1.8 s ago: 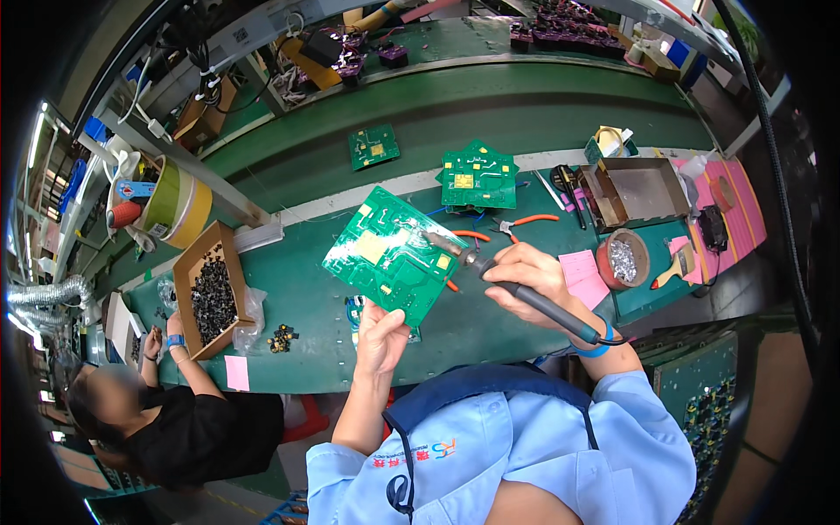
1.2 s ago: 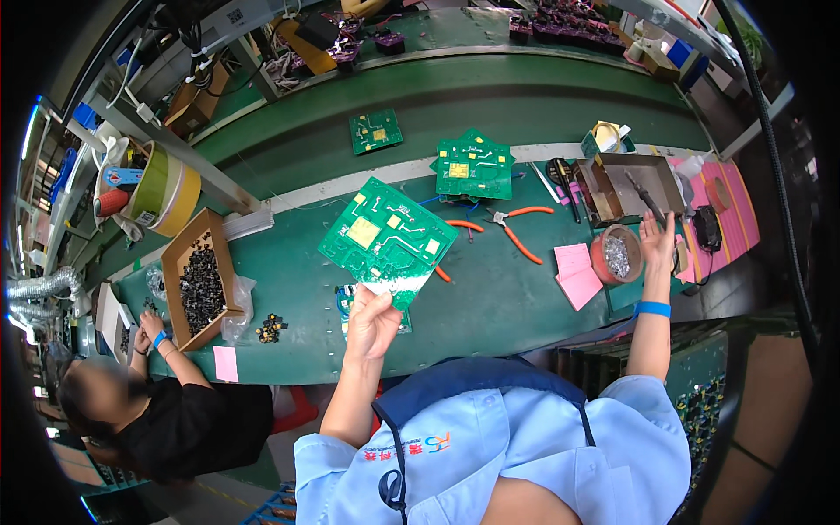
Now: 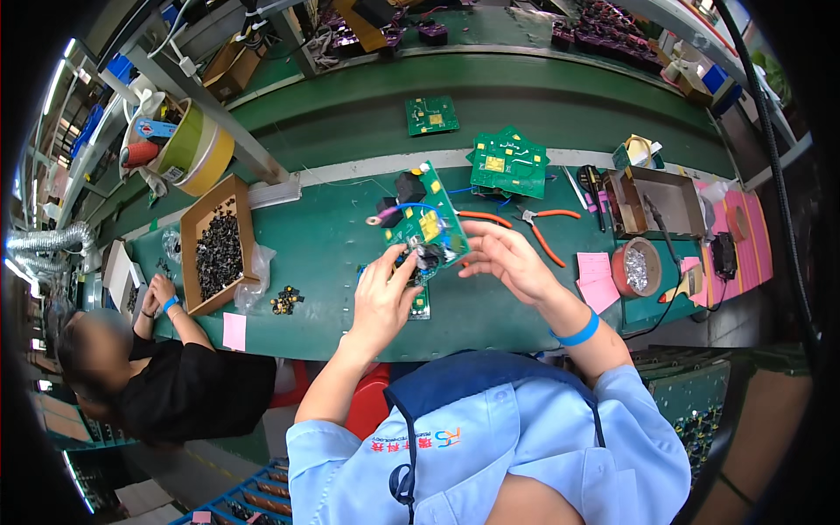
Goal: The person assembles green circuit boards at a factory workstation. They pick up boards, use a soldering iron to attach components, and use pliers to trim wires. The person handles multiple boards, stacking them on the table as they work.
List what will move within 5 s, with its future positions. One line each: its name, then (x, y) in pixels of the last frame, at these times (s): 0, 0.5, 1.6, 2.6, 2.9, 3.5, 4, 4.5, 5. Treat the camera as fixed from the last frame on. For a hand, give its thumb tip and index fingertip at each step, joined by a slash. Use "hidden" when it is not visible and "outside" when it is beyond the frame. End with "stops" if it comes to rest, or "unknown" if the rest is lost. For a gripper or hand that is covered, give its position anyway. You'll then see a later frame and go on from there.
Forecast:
green circuit board: (423, 223) (423, 234) (391, 288) (403, 299) stops
green circuit board: (430, 115) (430, 115) (430, 115) (430, 115) (477, 74) (394, 82) (401, 162) (434, 219) (424, 233)
left hand: (414, 291)/(413, 258) (396, 288)/(396, 255) (364, 304)/(361, 289) (445, 128)/(440, 132) (454, 127)/(456, 129) (352, 120)/(366, 124) (350, 164)/(375, 167) (377, 191)/(421, 195) (373, 200)/(419, 202)
right hand: (482, 240)/(459, 229) (481, 243)/(465, 229) (430, 300)/(425, 299) (494, 302)/(495, 285) (493, 304)/(495, 287) (495, 300)/(497, 285) (501, 210)/(485, 203) (498, 223)/(478, 216) (495, 227)/(473, 221)

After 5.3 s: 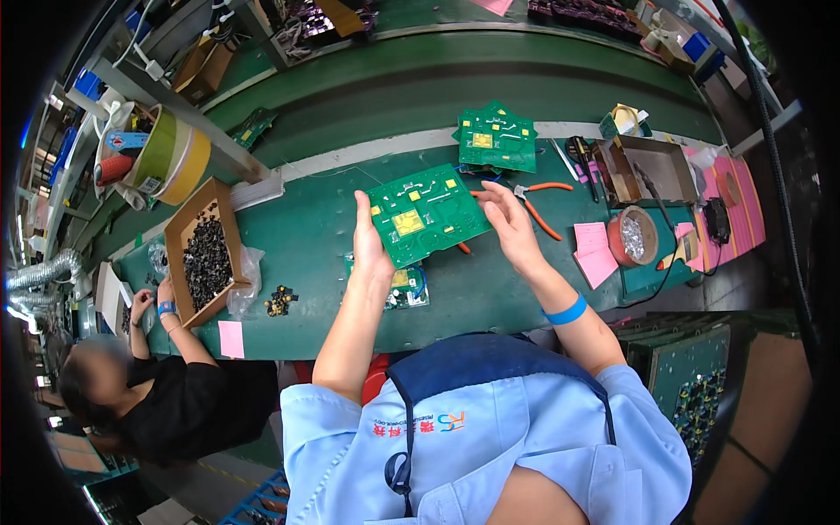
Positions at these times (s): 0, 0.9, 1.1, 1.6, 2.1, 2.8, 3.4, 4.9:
green circuit board: (427, 215) (430, 226) (424, 224) (426, 237) (392, 269) (383, 278) (391, 283) (391, 283)
green circuit board: (497, 139) (497, 139) (497, 139) (497, 139) (497, 139) (497, 139) (497, 139) (424, 192)
left hand: (357, 192)/(401, 189) (363, 203)/(413, 197) (355, 202)/(402, 196) (361, 212)/(400, 214) (348, 275)/(347, 260) (349, 278)/(347, 266) (338, 246)/(337, 238) (368, 181)/(400, 178)
right hand: (487, 205)/(480, 188) (453, 224)/(451, 193) (509, 189)/(509, 178) (486, 230)/(473, 218) (430, 248)/(424, 250) (421, 266)/(424, 247) (530, 167)/(533, 168) (479, 213)/(467, 215)

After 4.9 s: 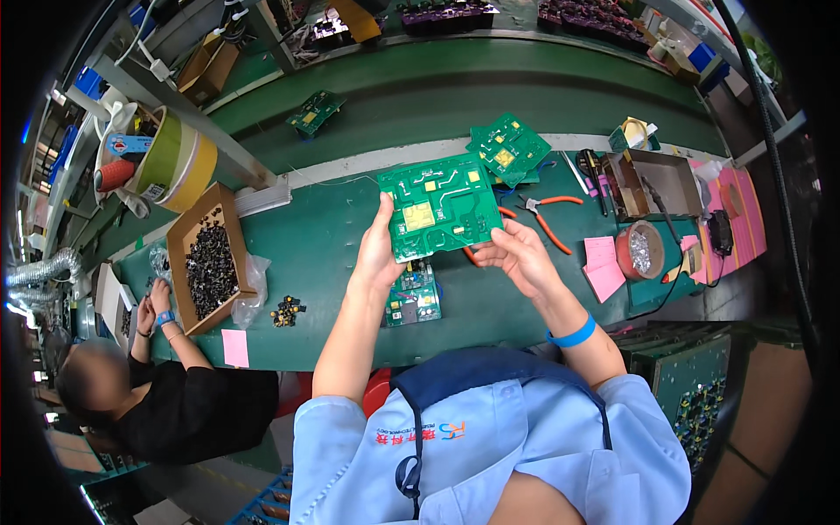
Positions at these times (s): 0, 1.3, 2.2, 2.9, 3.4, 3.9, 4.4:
green circuit board: (440, 206) (422, 223) (415, 239) (417, 267) (397, 284) (401, 292) (401, 292)
left hand: (385, 194)/(416, 191) (396, 229)/(401, 217) (394, 245)/(399, 226) (340, 276)/(340, 250) (359, 300)/(352, 278) (336, 271)/(331, 259) (369, 126)/(370, 129)
right hand: (497, 230)/(485, 231) (478, 252)/(466, 246) (478, 248)/(464, 253) (463, 243)/(458, 216) (437, 271)/(436, 243) (461, 272)/(460, 253) (482, 283)/(477, 257)

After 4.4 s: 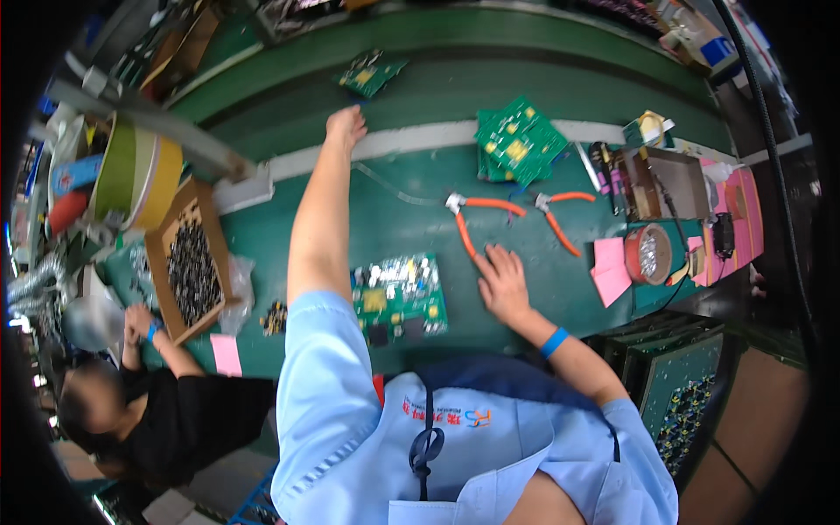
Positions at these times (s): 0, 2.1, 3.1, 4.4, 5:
green circuit board: (370, 74) (478, 218) (475, 218) (392, 305) (401, 306)
left hand: (361, 104)/(361, 107) (419, 246)/(429, 231) (386, 239)/(405, 256) (338, 305)/(346, 299) (323, 287)/(332, 282)
right hand: (485, 283)/(481, 256) (541, 185)/(515, 176) (536, 195)/(517, 183) (453, 305)/(447, 301) (560, 150)/(555, 154)

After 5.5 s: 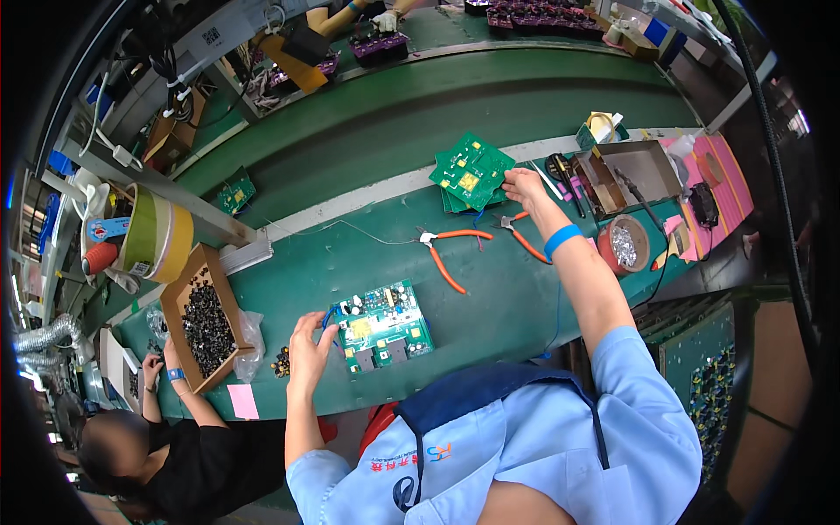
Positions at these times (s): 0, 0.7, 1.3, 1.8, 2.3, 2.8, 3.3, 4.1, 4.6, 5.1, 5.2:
green circuit board: (472, 171) (438, 160) (395, 216) (390, 226) (374, 228) (354, 239) (353, 231) (389, 217) (420, 218) (429, 217) (429, 216)
orange-handled cutting pliers: (521, 230) (521, 230) (521, 230) (521, 230) (521, 227) (531, 227) (434, 262) (468, 265) (492, 240) (441, 250) (439, 254)
left hand: (329, 327)/(321, 315) (379, 259)/(392, 253) (363, 223)/(380, 213) (357, 231)/(370, 221) (340, 243)/(350, 227) (331, 254)/(339, 237) (350, 252)/(353, 235) (388, 239)/(391, 226) (412, 251)/(414, 236) (419, 258)/(422, 244) (419, 258)/(423, 245)
right hand: (505, 171)/(505, 172) (493, 168)/(491, 165) (454, 217)/(456, 222) (449, 232)/(444, 230) (526, 252)/(534, 203) (534, 240)/(530, 236) (467, 278)/(456, 235) (479, 287)/(478, 256) (496, 277)/(501, 228) (458, 284)/(458, 235) (457, 285)/(457, 236)

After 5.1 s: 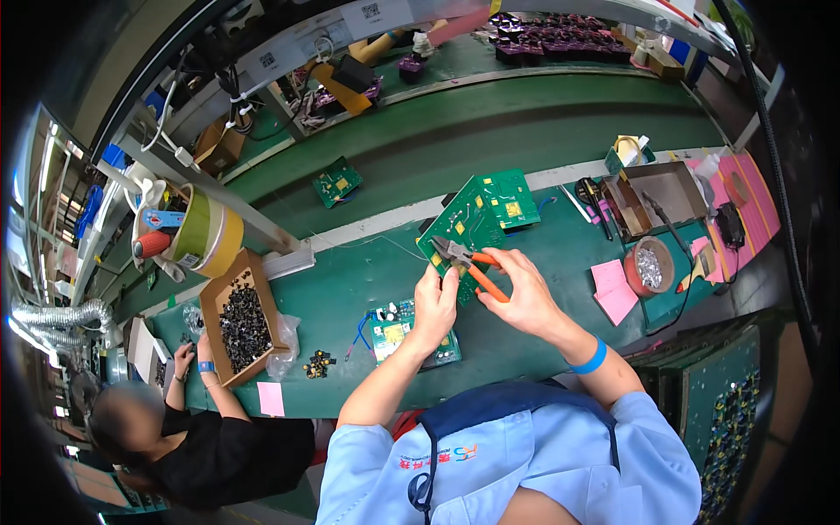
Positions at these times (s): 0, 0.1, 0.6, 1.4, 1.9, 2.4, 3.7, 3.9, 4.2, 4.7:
soldering iron: (661, 217) (661, 217) (661, 217) (661, 217) (661, 217) (661, 217) (661, 217) (671, 223) (697, 226) (657, 242)
green circuit board: (462, 234) (462, 233) (462, 234) (453, 260) (438, 316) (410, 331) (412, 337) stops
orange-handled cutting pliers: (472, 264) (470, 267) (472, 267) (572, 282) stops
left hand: (452, 270)/(455, 258) (452, 270)/(456, 259) (454, 271)/(457, 260) (416, 279)/(426, 260) (385, 334)/(401, 321) (365, 344)/(352, 320) (350, 256)/(343, 260) (348, 309)/(346, 301) (380, 273)/(380, 266) (422, 263)/(420, 258)
right hand: (487, 296)/(488, 250) (486, 297)/(487, 252) (486, 295)/(488, 256) (559, 294)/(573, 269) (475, 282)/(464, 268) (449, 325)/(447, 304) (693, 249)/(682, 247) (701, 241)/(689, 239) (717, 240)/(705, 235) (698, 252)/(685, 243)

